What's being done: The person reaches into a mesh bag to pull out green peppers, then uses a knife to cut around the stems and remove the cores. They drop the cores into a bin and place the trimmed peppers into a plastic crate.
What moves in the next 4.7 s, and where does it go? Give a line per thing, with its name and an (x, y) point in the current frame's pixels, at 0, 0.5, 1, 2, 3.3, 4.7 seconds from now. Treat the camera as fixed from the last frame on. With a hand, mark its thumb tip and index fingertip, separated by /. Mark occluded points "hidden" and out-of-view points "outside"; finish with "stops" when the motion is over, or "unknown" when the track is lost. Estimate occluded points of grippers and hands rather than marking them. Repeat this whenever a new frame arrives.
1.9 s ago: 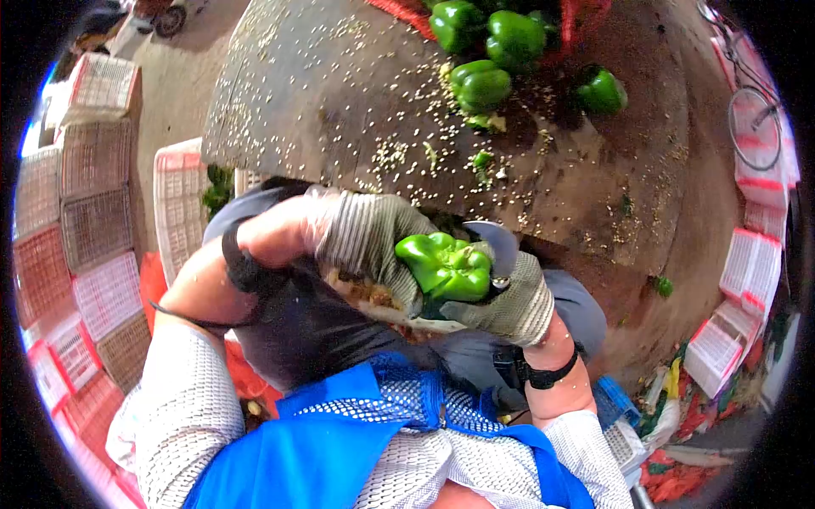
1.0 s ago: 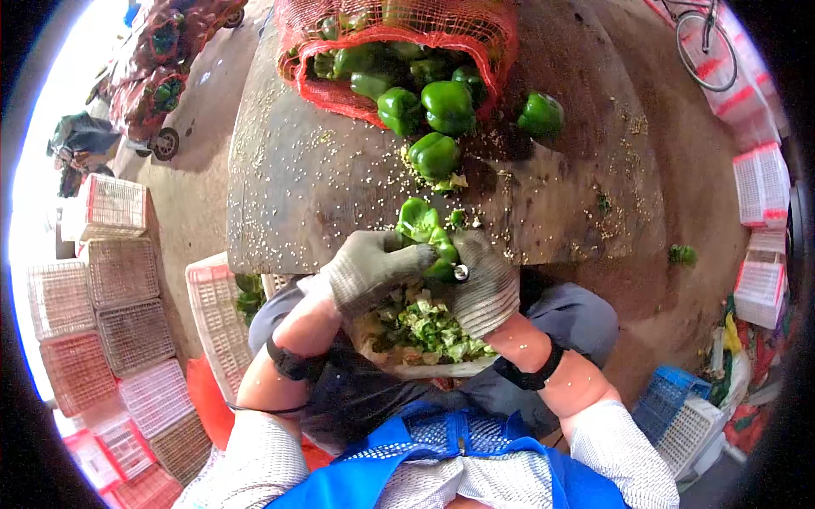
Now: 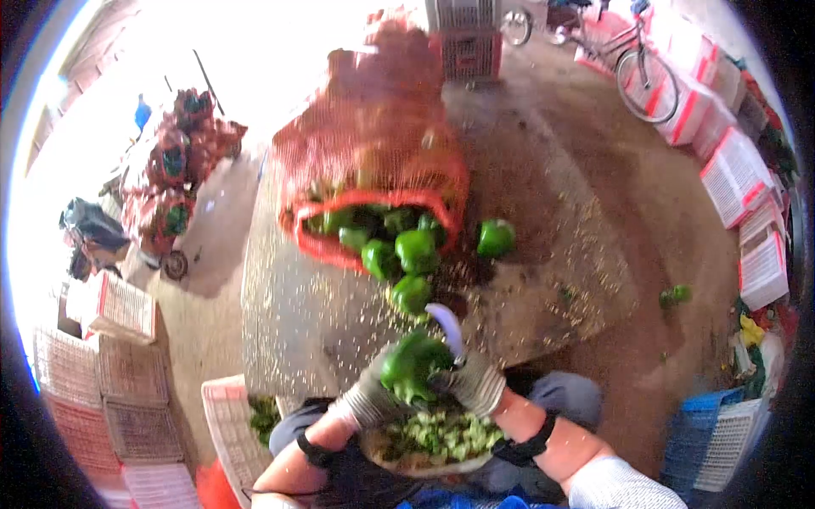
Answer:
green bell pepper: (414, 366) (432, 375) (418, 359) (412, 369) (400, 335) (435, 376)
curved knife: (451, 333) (461, 337) (453, 329) (441, 344) (459, 315) (453, 336)
left hand: (427, 374)/(433, 352) (451, 392)/(449, 375) (419, 369)/(429, 351) (377, 371)/(397, 373) (405, 371)/(395, 354) (432, 376)/(437, 379)
right hand: (427, 361)/(434, 313) (434, 370)/(444, 308) (428, 364)/(422, 358) (428, 351)/(418, 325) (433, 343)/(432, 327) (437, 373)/(426, 361)

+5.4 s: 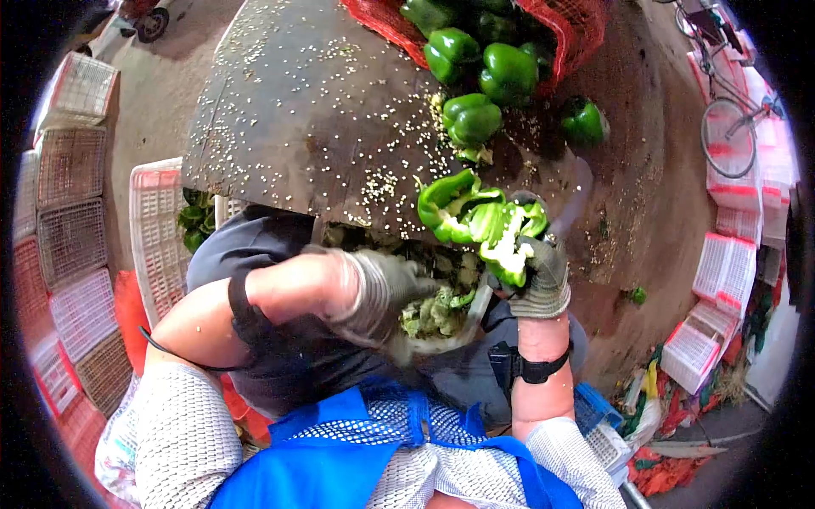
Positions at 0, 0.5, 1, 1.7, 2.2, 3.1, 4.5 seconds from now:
green bell pepper: (486, 225) (493, 301) (349, 433) (143, 419) hidden hidden hidden
curved knife: (569, 209) (620, 286) (355, 414) (145, 425) (456, 274) (612, 219) (387, 170)
green bell pepper: (583, 122) (583, 122) (583, 122) (583, 122) (583, 122) (596, 142) (343, 44)
left hand: (399, 344)/(433, 296) (464, 354)/(492, 308) (234, 448)/(231, 418) (123, 404)/(123, 385) (204, 281)/(165, 233) (628, 161)/(616, 144) (328, 13)/(335, 14)
right hand: (517, 239)/(511, 201) (523, 341)/(579, 250) (437, 403)/(446, 343) (153, 420)/(143, 405) (413, 340)/(409, 312) (589, 253)/(588, 237) (381, 211)/(383, 197)

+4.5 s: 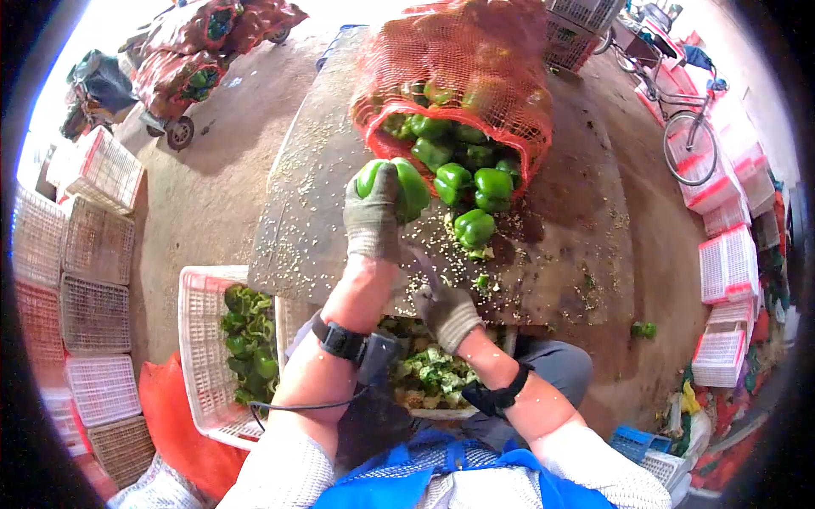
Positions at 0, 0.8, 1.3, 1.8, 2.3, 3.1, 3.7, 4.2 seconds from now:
curved knife: (425, 271) (539, 257) (540, 249) (548, 266) (533, 279) (537, 260) (531, 265) (517, 265)
green bell pepper: (393, 188) (519, 258) (504, 256) (512, 285) (495, 319) (514, 281) (513, 299) (510, 288)
left hand: (394, 172)/(389, 169) (516, 264)/(496, 233) (473, 214)/(496, 224) (343, 182)/(391, 199) (346, 361)/(328, 309) (520, 307)/(512, 278) (513, 318)/(510, 309) (503, 318)/(507, 301)
right hand: (426, 299)/(424, 291) (505, 287)/(526, 234) (501, 278)/(511, 246) (519, 291)/(509, 263) (500, 322)/(492, 293) (519, 300)/(511, 252) (502, 310)/(491, 279) (492, 297)/(493, 281)

